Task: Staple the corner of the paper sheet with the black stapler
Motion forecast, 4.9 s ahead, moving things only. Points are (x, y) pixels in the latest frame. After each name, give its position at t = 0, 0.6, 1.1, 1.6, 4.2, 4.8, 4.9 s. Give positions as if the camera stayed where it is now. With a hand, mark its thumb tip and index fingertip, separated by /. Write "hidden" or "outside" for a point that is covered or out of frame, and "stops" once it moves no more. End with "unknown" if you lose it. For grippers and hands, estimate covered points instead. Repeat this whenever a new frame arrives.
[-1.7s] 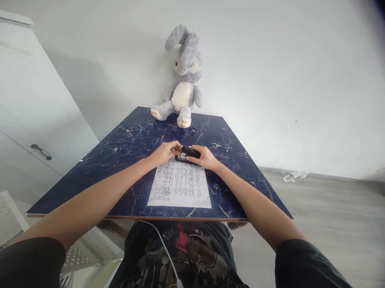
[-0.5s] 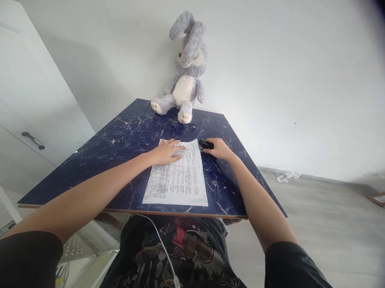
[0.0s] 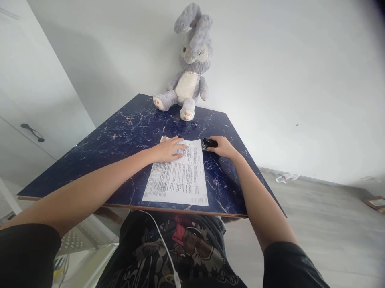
black stapler: (209, 145) (211, 153) (209, 156) (218, 151) (179, 140) (197, 146) (198, 146)
printed paper sheet: (177, 170) (177, 169) (188, 166) stops
left hand: (184, 156)/(188, 148) (188, 163)/(197, 156) (188, 166)/(199, 161) (188, 165)/(198, 163) (186, 151)/(182, 157) (181, 152)/(183, 140) (181, 151)/(183, 141)
right hand: (209, 148)/(209, 145) (208, 156)/(209, 153) (198, 146)/(199, 151) (216, 154)/(218, 152) (173, 148)/(175, 145) (199, 151)/(198, 147) (204, 151)/(197, 146)

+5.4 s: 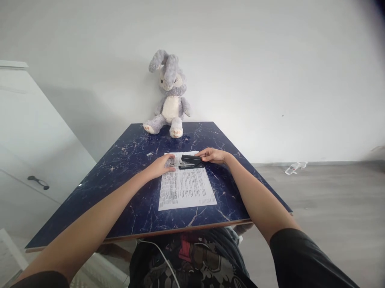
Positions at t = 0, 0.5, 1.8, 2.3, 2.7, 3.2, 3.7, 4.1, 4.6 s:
black stapler: (191, 162) (186, 155) (192, 158) (188, 171) (189, 172) (189, 172) (189, 172) (187, 167) (189, 164)
strip of metal staples: hidden hidden (169, 154) (174, 158) (178, 163) (157, 152) (172, 157) (173, 162) (177, 165)
left hand: (176, 169)/(176, 158) (176, 160)/(173, 150) (171, 154)/(172, 152) (178, 160)/(177, 159) (182, 167)/(180, 164) (155, 159)/(159, 159) (174, 159)/(176, 156) (178, 164)/(178, 162) (179, 167)/(180, 166)
right hand: (203, 161)/(194, 160) (190, 157)/(182, 152) (193, 163)/(194, 160) (192, 176)/(191, 172) (180, 168)/(177, 165) (210, 151)/(208, 150) (184, 159)/(180, 157) (185, 169)/(189, 168) (186, 165)/(190, 165)

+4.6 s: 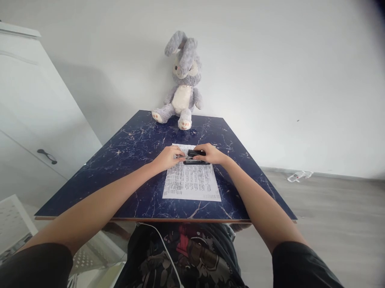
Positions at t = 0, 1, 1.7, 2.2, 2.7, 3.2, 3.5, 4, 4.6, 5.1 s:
black stapler: (196, 157) (196, 157) (193, 161) (223, 154) (209, 159) (211, 163) (209, 163) (208, 162) (211, 162) (208, 141)
printed paper sheet: (191, 174) (191, 174) (191, 174) (184, 164) (182, 164) (179, 163) (180, 163) (180, 163) (181, 164) (182, 169)
left hand: (185, 159)/(186, 158) (185, 161)/(186, 159) (188, 169)/(189, 153) (180, 160)/(181, 152) (187, 166)/(192, 157) (187, 169)/(191, 160) (187, 169)/(191, 160) (188, 170)/(191, 161) (187, 169)/(190, 160) (191, 167)/(191, 165)
right hand: (193, 158)/(196, 158) (193, 159)/(196, 158) (189, 164)/(185, 159) (219, 155)/(220, 155) (206, 164)/(207, 163) (199, 143)/(202, 153) (197, 151)/(200, 157) (196, 152)/(198, 157) (202, 157)/(204, 161) (204, 140)/(207, 142)

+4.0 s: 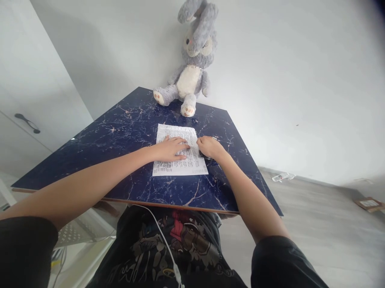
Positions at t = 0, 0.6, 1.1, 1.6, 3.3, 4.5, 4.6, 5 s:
black stapler: (208, 153) (213, 153) (212, 131) (204, 146) hidden (198, 145) stops
printed paper sheet: (179, 150) (180, 151) (181, 156) (197, 166) (190, 165) stops
left hand: (186, 158)/(190, 149) (186, 157)/(190, 148) (192, 156)/(191, 154) (186, 138)/(180, 148) (190, 148)/(182, 156) (181, 151)/(183, 143) (180, 150)/(184, 143) (177, 145)/(183, 143)
right hand: (197, 142)/(198, 147) (205, 147)/(205, 152) (208, 130)/(210, 132) (201, 148)/(204, 148) unknown

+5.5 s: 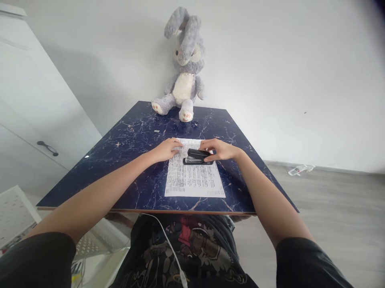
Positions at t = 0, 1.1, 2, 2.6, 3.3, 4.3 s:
black stapler: (198, 157) (198, 160) (197, 159) (197, 153) (197, 154) (193, 143)
left hand: (178, 151)/(185, 148) (179, 152)/(184, 148) (181, 155)/(184, 148) (181, 164)/(185, 147) (180, 170)/(185, 145) (174, 128)/(183, 138)
right hand: (204, 161)/(200, 157) (210, 161)/(200, 158) (202, 166)/(202, 160) (206, 155)/(201, 155) (209, 157)/(200, 154) (195, 149)/(189, 142)

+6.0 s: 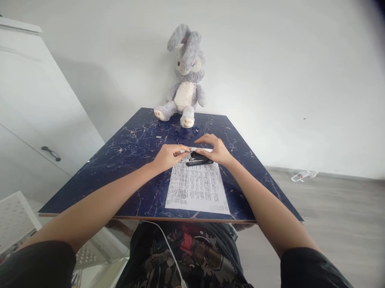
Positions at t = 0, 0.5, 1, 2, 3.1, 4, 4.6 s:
left hand: (189, 154)/(190, 152) (189, 156)/(191, 157) (190, 156)/(189, 151) (165, 143)/(169, 143) (182, 153)/(183, 150) (186, 160)/(189, 161) (186, 162)/(188, 160)
right hand: (196, 152)/(194, 146) (194, 157)/(192, 156) (196, 153)/(194, 158) (226, 145)/(223, 145) (203, 163)/(202, 157) stops

